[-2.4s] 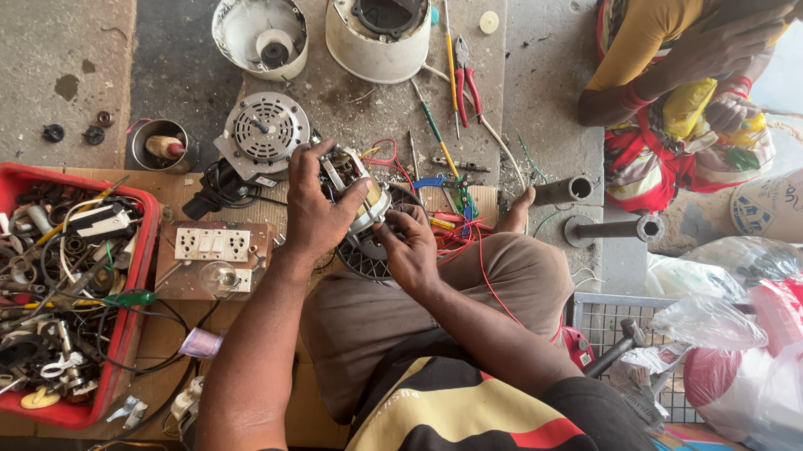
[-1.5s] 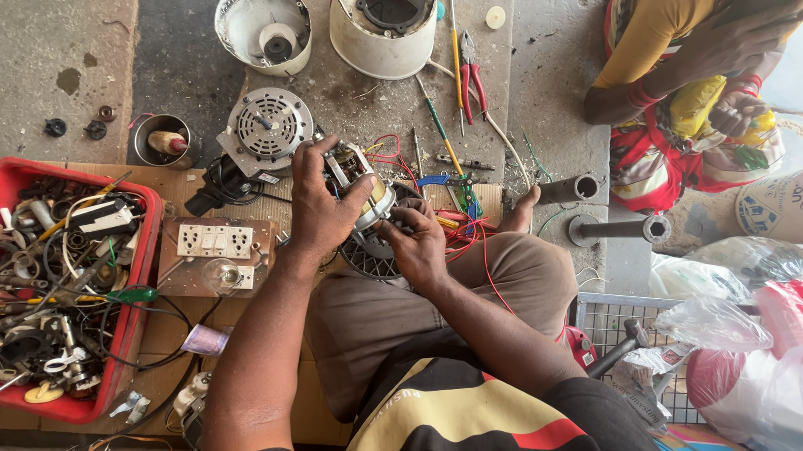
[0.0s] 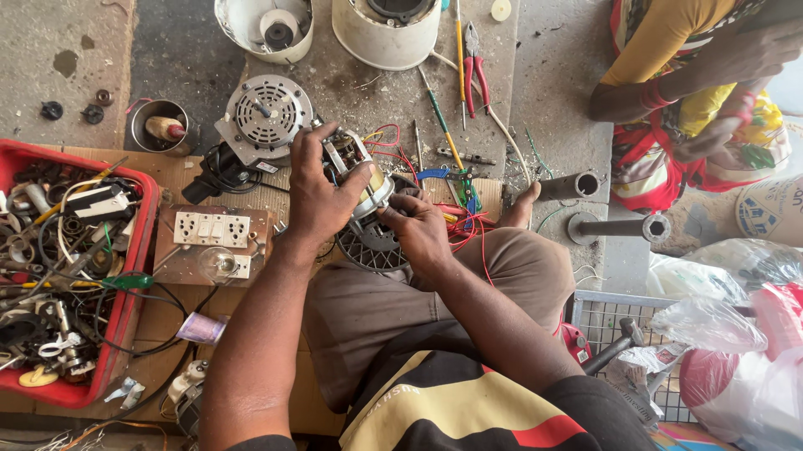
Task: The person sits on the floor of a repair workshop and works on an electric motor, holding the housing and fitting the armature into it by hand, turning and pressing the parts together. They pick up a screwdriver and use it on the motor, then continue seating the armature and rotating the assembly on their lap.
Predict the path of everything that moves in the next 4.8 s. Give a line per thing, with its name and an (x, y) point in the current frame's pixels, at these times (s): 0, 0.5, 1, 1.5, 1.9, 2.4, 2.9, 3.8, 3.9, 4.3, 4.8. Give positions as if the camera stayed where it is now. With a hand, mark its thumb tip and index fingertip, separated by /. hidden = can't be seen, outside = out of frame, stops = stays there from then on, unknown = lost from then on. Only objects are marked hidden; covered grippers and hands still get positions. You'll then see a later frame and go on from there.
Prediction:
electric motor with yellow core: (355, 173) (353, 179) (352, 178) (350, 148) (348, 135) (349, 134) (351, 134) (352, 136) (353, 136) (356, 140) (359, 125)
blue-handled wire stripper: (454, 175) (454, 175) (454, 175) (454, 175) (448, 176) (445, 178) (437, 190) (441, 185) stops
left hand: (367, 169)/(333, 127) (366, 176)/(329, 133) (363, 173)/(326, 132) (370, 151)/(327, 112) (369, 144)/(326, 105) (372, 141)/(329, 105) (373, 142)/(330, 106) (372, 144)/(330, 104) (374, 144)/(331, 103) (379, 144)/(334, 106) (389, 135)/(340, 94)
right hand: (380, 210)/(381, 205) (374, 220)/(380, 212) (453, 170)/(449, 160) (464, 127)/(473, 131) (445, 148)/(452, 142) (435, 156)/(442, 155) (432, 178)/(451, 159) (444, 158)/(444, 153) (442, 159)/(445, 152) (427, 161)/(440, 158) (425, 153)/(426, 134)

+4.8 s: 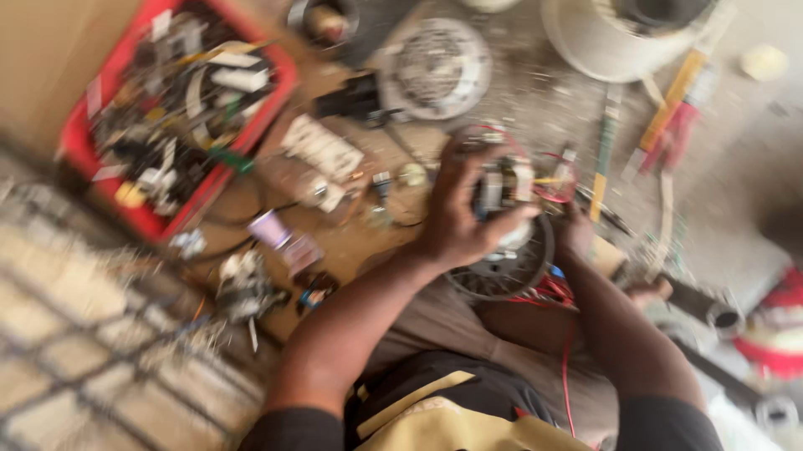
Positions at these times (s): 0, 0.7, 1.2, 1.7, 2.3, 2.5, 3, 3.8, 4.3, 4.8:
electric motor with yellow core: (502, 185) (507, 165) (489, 187) (502, 197) (505, 194) (503, 196) stops
steel combination wrench: hidden hidden (647, 220) (584, 282) (568, 271) (563, 274) (543, 275) (561, 253) (607, 278) (562, 291)
left hand: (527, 210)/(503, 145) (541, 189)/(507, 122) (523, 188)/(495, 122) (530, 194)/(513, 132) (536, 189)/(517, 126) (534, 189)/(516, 127) (530, 187)/(514, 127) stops
right hand: (542, 206)/(554, 186) (549, 188)/(566, 180) (649, 203)/(665, 185) (635, 298)/(642, 291) (583, 291)/(601, 278) (576, 295)/(592, 285) (553, 299)/(549, 293) (581, 270)/(592, 264) (659, 302)/(690, 291) (592, 277)/(584, 258)

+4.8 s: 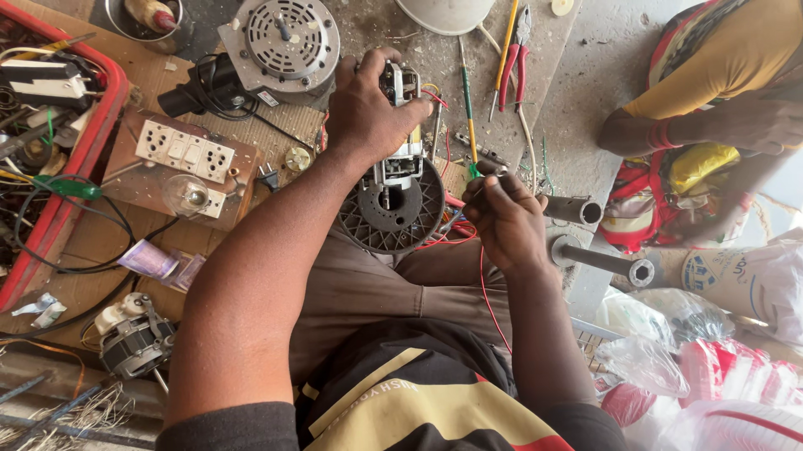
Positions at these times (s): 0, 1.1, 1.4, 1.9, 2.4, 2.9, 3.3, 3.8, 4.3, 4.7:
steel combination wrench: (474, 198) (427, 212) (446, 169) (489, 183) (489, 184) (459, 176) (412, 206) (446, 163) (474, 179) (484, 182)
left hand: (420, 109)/(390, 58) (421, 108)/(393, 57) (420, 112)/(393, 60) (420, 114)/(391, 60) (432, 111)/(389, 53) (427, 110)/(393, 60) (425, 111)/(393, 61) (424, 110)/(390, 59) (430, 109)/(386, 40) (424, 110)/(395, 57)
right hand: (494, 175)/(483, 162) (410, 205)/(404, 197) (475, 158)/(469, 159) (509, 173)/(507, 156) (532, 165)/(527, 142) (504, 175)/(481, 173) (410, 229)/(413, 219) (484, 156)/(475, 155) (490, 176)/(501, 152) (499, 188)/(516, 161)

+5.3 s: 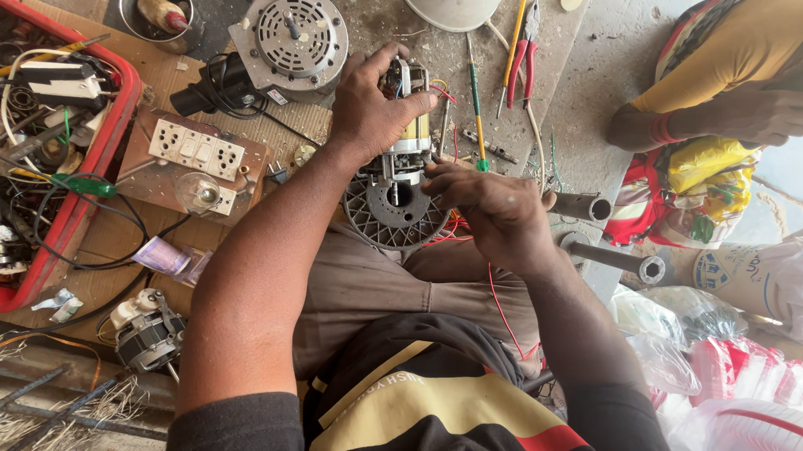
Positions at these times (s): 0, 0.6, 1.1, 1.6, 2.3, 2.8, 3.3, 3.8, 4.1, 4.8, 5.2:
electric motor with yellow core: (406, 123) (406, 122) (405, 124) (402, 124) (404, 122) (409, 123) (405, 125) (393, 141) (397, 171) (409, 179) (407, 181)
steel combination wrench: (449, 169) (470, 164) (491, 174) (434, 166) (416, 177) (478, 159) (472, 162) (465, 227) (440, 262) hidden hidden
left hand: (429, 103)/(403, 52) (428, 103)/(403, 56) (427, 105)/(402, 58) (428, 104)/(403, 56) (429, 103)/(407, 59) (434, 102)/(405, 52) (431, 107)/(395, 48) (424, 145)/(358, 60) (425, 182)/(367, 92) (440, 194)/(363, 108) (434, 194)/(360, 109)
right hand: (454, 202)/(442, 206) (489, 177)/(502, 173) (509, 181)/(527, 171) (439, 173)/(425, 155) (421, 187)/(406, 170) (497, 165)/(512, 159) (494, 170)/(508, 156) (459, 197)/(456, 180) (424, 232)/(421, 179) (430, 246)/(467, 181) (433, 241)/(462, 181)

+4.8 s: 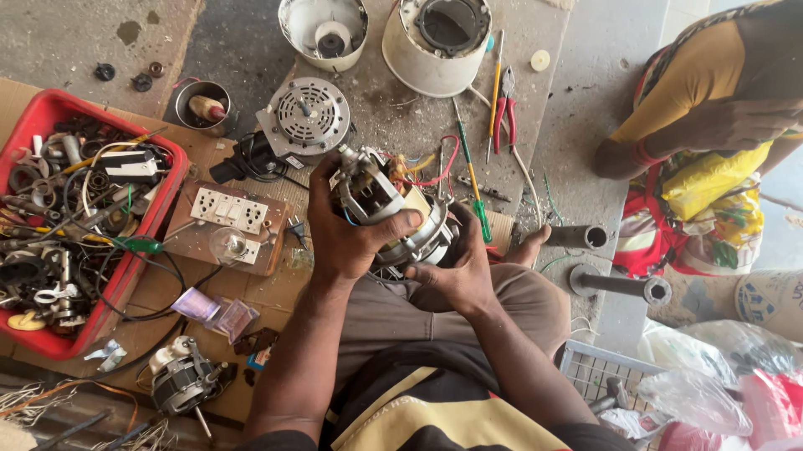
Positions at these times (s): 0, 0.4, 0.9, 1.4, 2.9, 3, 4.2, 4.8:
electric motor with yellow core: (393, 210) (391, 213) (377, 218) (365, 220) (430, 254) (429, 256) (451, 258) (426, 253)
left hand: (411, 216)/(347, 155) (406, 216)/(344, 155) (388, 220)/(351, 166) (363, 217)/(336, 170) (431, 283)/(404, 196) (429, 272)/(406, 195) (390, 274)/(401, 211) (413, 258)/(392, 210)
right hand: (421, 272)/(450, 212) (423, 267)/(447, 213) (411, 263)/(431, 221) (387, 270)/(422, 224) (489, 260)/(433, 253) (489, 259)/(433, 253) (479, 311)/(471, 237) (465, 305)/(485, 239)

